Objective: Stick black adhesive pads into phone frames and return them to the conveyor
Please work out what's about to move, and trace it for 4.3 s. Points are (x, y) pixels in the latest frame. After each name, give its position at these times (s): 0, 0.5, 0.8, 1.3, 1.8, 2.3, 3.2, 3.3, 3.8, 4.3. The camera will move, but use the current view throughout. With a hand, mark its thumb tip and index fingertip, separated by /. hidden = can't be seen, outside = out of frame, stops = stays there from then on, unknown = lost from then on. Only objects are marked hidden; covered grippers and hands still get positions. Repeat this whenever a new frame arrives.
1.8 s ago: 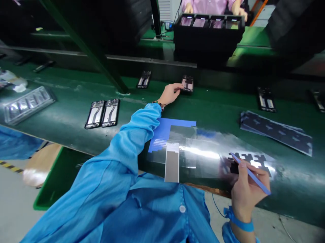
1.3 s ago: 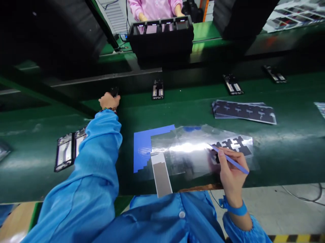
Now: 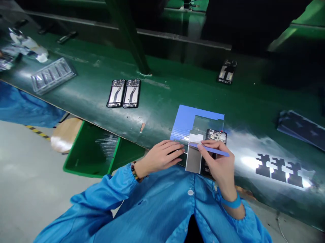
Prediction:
blue tweezers: (209, 149) (191, 143) (239, 143) (245, 143) (252, 146) (305, 174) (258, 161) (256, 161) (248, 159) (244, 157)
black adhesive pad: (263, 165) (263, 165) (263, 165) (263, 165) (263, 165) (263, 165) (226, 146) (225, 145) (219, 144) (218, 144)
left hand: (180, 159)/(184, 152) (179, 160)/(184, 154) (187, 153)/(189, 151) (213, 140)/(217, 137) (212, 142)/(215, 140) (242, 174)/(245, 170) (213, 139)/(217, 135) (212, 139)/(216, 136) (212, 139)/(218, 133) (213, 140)/(218, 138)
right hand: (200, 146)/(207, 150) (182, 140)/(188, 144) (225, 137)/(235, 144) (232, 137)/(241, 144) (242, 140)/(252, 147) (298, 165)/(300, 174) (249, 153)/(257, 164) (247, 151)/(254, 162) (238, 148)/(246, 159) (236, 147)/(243, 158)

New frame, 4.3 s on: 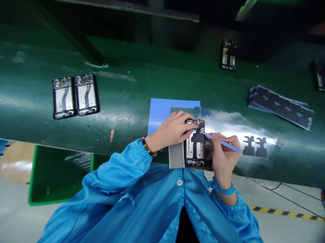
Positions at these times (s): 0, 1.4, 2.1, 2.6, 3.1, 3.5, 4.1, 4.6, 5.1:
blue tweezers: (222, 142) (203, 142) (212, 150) (202, 145) (215, 164) (215, 165) (243, 154) stops
black phone frame: (195, 143) (194, 144) (194, 144) (194, 144) (194, 145) (195, 145) (205, 153) (258, 23) (192, 40)
left hand: (192, 131)/(197, 127) (175, 153)/(177, 147) (177, 153)/(178, 149) (177, 152)/(178, 148) (188, 169)/(188, 166) (188, 167)/(188, 166) (190, 167)/(195, 169) (203, 39)/(186, 40) (175, 59)/(175, 57)
right hand: (214, 134)/(221, 143) (194, 139)/(202, 142) (204, 148)/(213, 152) (194, 141)/(201, 146) (207, 160)/(215, 166) (205, 161)/(214, 167) (237, 147)/(243, 153) (237, 146)/(240, 153) (236, 146)/(239, 152)

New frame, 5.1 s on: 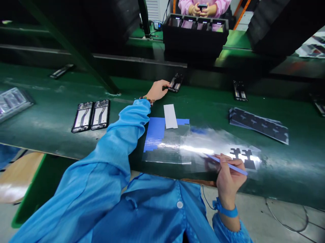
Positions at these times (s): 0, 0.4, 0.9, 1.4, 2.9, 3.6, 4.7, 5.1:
blue tweezers: (227, 165) (228, 166) (229, 164) (227, 165) (233, 166) (169, 153) (214, 144) (216, 146)
black phone frame: (101, 115) (101, 115) (101, 115) (100, 114) (192, 159) (188, 158) (188, 158) (193, 158)
white card of gray adhesive strips: (171, 116) (172, 111) (178, 131) (172, 150) stops
left hand: (170, 90)/(171, 89) (171, 111)/(168, 101) (178, 141)/(181, 142) (118, 123)/(109, 117) (194, 146)/(197, 137) (166, 182)/(155, 183) (172, 160)/(167, 161) (192, 147)/(193, 142)
right hand: (221, 158)/(227, 164) (219, 157)/(227, 164) (221, 157)/(226, 163) (218, 157)/(226, 163) (227, 159)/(234, 165) (163, 151)/(171, 156) (204, 141)/(215, 146) (206, 143)/(216, 147)

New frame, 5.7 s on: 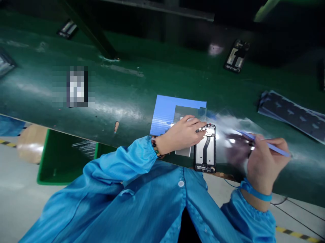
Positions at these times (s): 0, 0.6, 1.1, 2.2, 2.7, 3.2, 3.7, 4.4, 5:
blue tweezers: (265, 144) (296, 160) (302, 163) (238, 148) (236, 148) (260, 152) (216, 136) (213, 134) (209, 133)
black adhesive pad: (255, 151) (255, 151) (256, 153) (205, 137) (205, 137) (206, 137) (202, 141) stops
left hand: (201, 134)/(202, 133) (228, 159)/(225, 152) (244, 179)/(244, 157) (201, 133)/(206, 126) (201, 133)/(206, 126) (200, 133)/(208, 128) (183, 151)/(184, 138) stops
right hand: (254, 136)/(262, 144) (291, 156)/(292, 158) (287, 156)/(299, 166) (227, 139)/(239, 150) (227, 139)/(238, 148) (262, 148)/(258, 150) (205, 131)/(213, 137) (203, 130)/(211, 135) (202, 130)/(208, 133)

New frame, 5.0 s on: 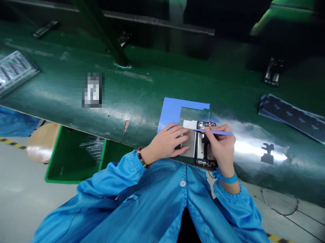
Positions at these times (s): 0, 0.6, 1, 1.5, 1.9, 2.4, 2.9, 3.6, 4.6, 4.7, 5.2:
blue tweezers: (213, 132) (233, 162) (227, 168) (227, 168) (227, 168) (256, 161) (253, 158) (252, 157) (258, 146) (253, 144) (194, 137)
black phone frame: (205, 145) (206, 143) (207, 145) (208, 144) (208, 144) (211, 152) (208, 55) (211, 57) stops
black phone frame: (122, 40) (122, 40) (122, 40) (122, 40) (122, 40) (122, 40) (122, 40) hidden (209, 144) (207, 145) (199, 140)
black adhesive pad: (206, 138) (209, 134) (210, 135) (211, 134) (211, 134) (212, 140) hidden hidden hidden hidden hidden
left hand: (187, 148)/(189, 138) (191, 158)/(196, 151) (196, 164)/(197, 164) (197, 165)/(197, 165) (196, 165)/(197, 165) (200, 173)/(196, 173) (190, 68)/(194, 67) unknown
right hand: (206, 128)/(212, 132) (222, 154)/(232, 163) (217, 160)/(225, 169) (218, 161)/(226, 169) (217, 161)/(225, 170) (249, 150)/(256, 159) (248, 149)/(251, 156) (246, 147)/(251, 154) (255, 140)/(258, 146) (251, 138)/(254, 143) (186, 137)/(194, 139)

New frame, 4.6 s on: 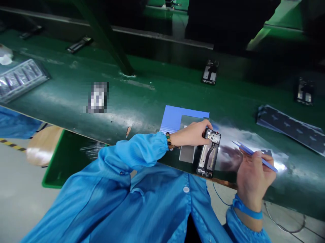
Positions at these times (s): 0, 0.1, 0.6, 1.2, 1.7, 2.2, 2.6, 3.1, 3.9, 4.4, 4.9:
blue tweezers: (257, 157) (253, 154) (194, 145) (228, 143) (240, 150) (262, 153) (261, 165) (305, 194) (271, 167) (238, 154) (238, 155)
black phone frame: (209, 153) (207, 154) (199, 150) (199, 150) (208, 154) (207, 155) (204, 151) (202, 144) (203, 151) (205, 154) (205, 154)
black adhesive pad: (267, 155) (267, 155) (267, 155) (267, 155) (267, 155) (267, 155) (267, 155) (267, 155) (234, 148) (209, 144) (209, 143)
left hand: (211, 142)/(213, 130) (211, 141)/(210, 131) (179, 184)/(167, 174) (185, 170)/(175, 164) (207, 140)/(209, 138) (205, 143)/(209, 141) (207, 141)/(207, 138) (245, 186)/(249, 174) (204, 139)/(208, 131) stops
right hand: (255, 151)/(258, 157) (250, 148)/(253, 154) (186, 144)/(194, 147) (214, 139)/(225, 144) (228, 144)/(239, 150) (246, 146)/(257, 153) (257, 158)/(262, 165) (289, 183)/(304, 194) (259, 158)/(271, 167) (229, 147)/(240, 155) (228, 146)/(239, 155)

